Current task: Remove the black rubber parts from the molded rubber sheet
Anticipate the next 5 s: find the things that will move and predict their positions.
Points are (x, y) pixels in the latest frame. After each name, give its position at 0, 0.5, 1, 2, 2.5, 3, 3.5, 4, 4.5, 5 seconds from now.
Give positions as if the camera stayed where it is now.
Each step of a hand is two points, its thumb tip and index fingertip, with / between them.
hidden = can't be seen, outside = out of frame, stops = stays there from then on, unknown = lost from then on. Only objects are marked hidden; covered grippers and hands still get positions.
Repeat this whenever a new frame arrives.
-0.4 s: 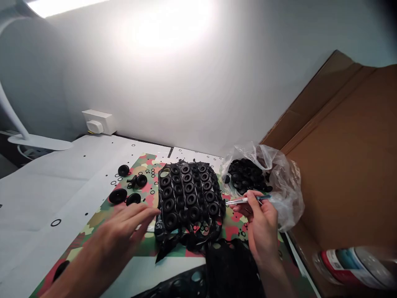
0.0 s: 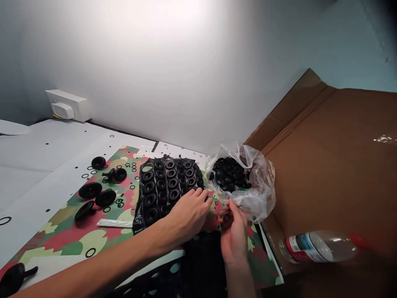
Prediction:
blue metal tweezers: (232, 208) (231, 204) (223, 200) (220, 200) (219, 199) (221, 201) (224, 202) (226, 203) (222, 214) (218, 209)
left hand: (203, 211)/(207, 208) (196, 202)/(200, 206) (192, 204)/(197, 208) (194, 204)/(199, 207) (194, 205)/(199, 207) (195, 204)/(200, 208) (196, 206)/(200, 208) (204, 205)/(198, 210) (197, 202)/(208, 190) (199, 200)/(204, 200)
right hand: (230, 198)/(228, 206) (229, 195)/(230, 201) (218, 193)/(222, 199) (215, 194)/(218, 199) (218, 193)/(216, 199) (217, 194)/(217, 200) (217, 195)/(217, 201) (219, 196)/(215, 202) (209, 204)/(204, 208) (209, 200)/(204, 203)

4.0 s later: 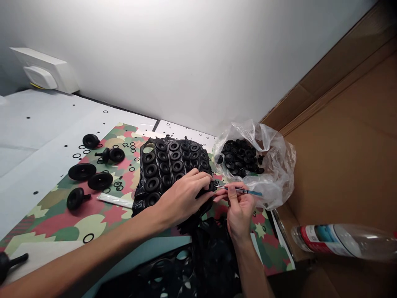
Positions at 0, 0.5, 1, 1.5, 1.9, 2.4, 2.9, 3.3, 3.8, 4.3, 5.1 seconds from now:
blue metal tweezers: (239, 190) (233, 203) (229, 197) (228, 190) (226, 186) (239, 187) (246, 190) (236, 187) (235, 188) (224, 191) (225, 188)
black molded rubber sheet: (173, 174) (173, 175) (171, 173) (170, 174) (174, 177) (181, 183) (185, 180) (185, 180) (176, 175) stops
black round rubber part: (209, 186) hidden hidden hidden hidden hidden (112, 183) (116, 184) stops
left hand: (213, 191)/(205, 196) (205, 188)/(217, 175) (206, 186)/(212, 186) (204, 181)/(204, 184) (191, 171)/(189, 182) unknown
right hand: (230, 182)/(225, 188) (218, 191)/(212, 194) (218, 186)/(212, 189) (221, 183)/(215, 190) (219, 180)/(214, 191) (231, 179)/(225, 189) (248, 182)/(233, 193) (233, 178)/(222, 190) (231, 180)/(221, 187) (219, 186)/(210, 190) (222, 184)/(214, 185)

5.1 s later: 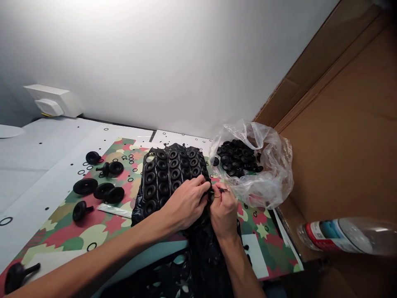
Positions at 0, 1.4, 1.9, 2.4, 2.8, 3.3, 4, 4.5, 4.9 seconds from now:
blue metal tweezers: (220, 190) (223, 186) (222, 188) (241, 199) (227, 190) (226, 190) (223, 189) stops
black molded rubber sheet: (172, 182) (175, 180) (178, 182) (179, 189) (179, 189) (176, 187) stops
black round rubber part: hidden hidden hidden hidden (107, 192) (135, 194) stops
left hand: (204, 194)/(206, 199) (183, 195)/(188, 199) (158, 211)/(182, 207) unknown
right hand: (216, 186)/(210, 188) (219, 184)/(211, 184) (220, 185)/(212, 187) (235, 190)/(225, 198) (222, 184)/(215, 195) stops

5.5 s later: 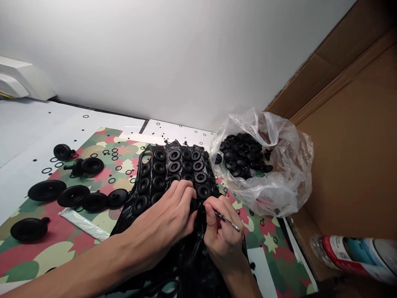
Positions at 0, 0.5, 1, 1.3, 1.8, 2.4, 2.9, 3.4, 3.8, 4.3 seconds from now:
blue metal tweezers: (223, 219) (229, 213) (234, 211) (234, 210) (224, 214) (222, 213) (219, 218) (217, 214) (219, 206) (219, 203)
left hand: (190, 206)/(195, 206) (194, 205)/(201, 202) (197, 208)/(204, 212) (197, 208)/(204, 214) (199, 207)/(201, 214) (192, 206)/(192, 213) (192, 204)/(192, 209) (188, 210)/(199, 209) (190, 211)/(203, 205) (190, 213)/(197, 216)
right hand: (210, 206)/(200, 210) (219, 203)/(209, 209) (226, 202)/(212, 212) (227, 202)/(213, 213) (216, 206)/(205, 210) (212, 205)/(204, 208) (210, 207)/(203, 206) (210, 204)/(202, 203) (213, 199)/(205, 200) (214, 197)/(206, 200)

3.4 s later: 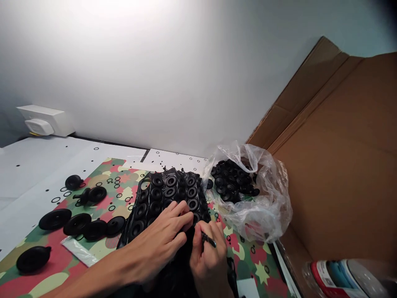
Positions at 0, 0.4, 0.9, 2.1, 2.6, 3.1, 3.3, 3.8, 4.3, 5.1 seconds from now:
blue metal tweezers: (207, 238) (209, 230) (209, 227) (213, 222) (215, 222) (233, 226) (225, 225) (211, 227) (212, 228) (207, 249)
black molded rubber sheet: (166, 209) (167, 207) (166, 210) (170, 212) (167, 217) (169, 227) (169, 227) (169, 227) (171, 217) (172, 217)
black round rubber part: hidden hidden hidden hidden hidden (92, 242) (62, 251) (64, 259) stops
left hand: (181, 235)/(192, 234) (183, 236)/(196, 230) (183, 238)/(190, 241) (148, 234)/(155, 244) unknown
right hand: (201, 228)/(194, 227) (204, 223)/(197, 224) (205, 221)/(198, 224) (206, 218)/(199, 223) (206, 218)/(200, 226) (228, 216)/(219, 229) (223, 214)/(218, 230) (199, 220)/(201, 237) (203, 221)/(202, 227) (195, 237)/(189, 245)

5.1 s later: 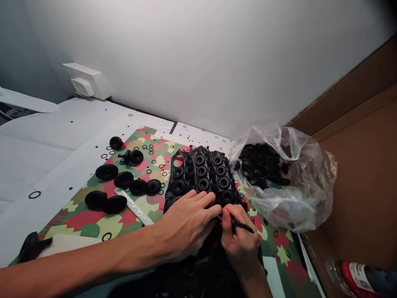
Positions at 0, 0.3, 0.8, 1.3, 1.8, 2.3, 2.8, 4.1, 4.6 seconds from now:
blue metal tweezers: (238, 223) (238, 219) (243, 207) (242, 205) (242, 203) (268, 214) (244, 211) (243, 208) (244, 207)
black molded rubber sheet: (201, 189) (201, 187) (200, 186) (201, 187) (202, 189) (205, 196) (205, 196) (206, 188) (205, 187)
left hand: (214, 219)/(212, 222) (214, 219)/(211, 222) (199, 221)/(207, 224) (203, 227)/(202, 233) (187, 240)/(196, 257) (118, 214)/(129, 187) (143, 207)/(164, 191) (205, 230)/(212, 234) (211, 228)/(219, 220)
right hand: (226, 211)/(219, 216) (227, 208)/(222, 208) (234, 199)/(230, 198) (233, 199)/(228, 199) (234, 199)/(228, 201) (263, 200)/(252, 215) (233, 201)/(231, 218) (238, 197)/(231, 212) (242, 196)/(235, 210)

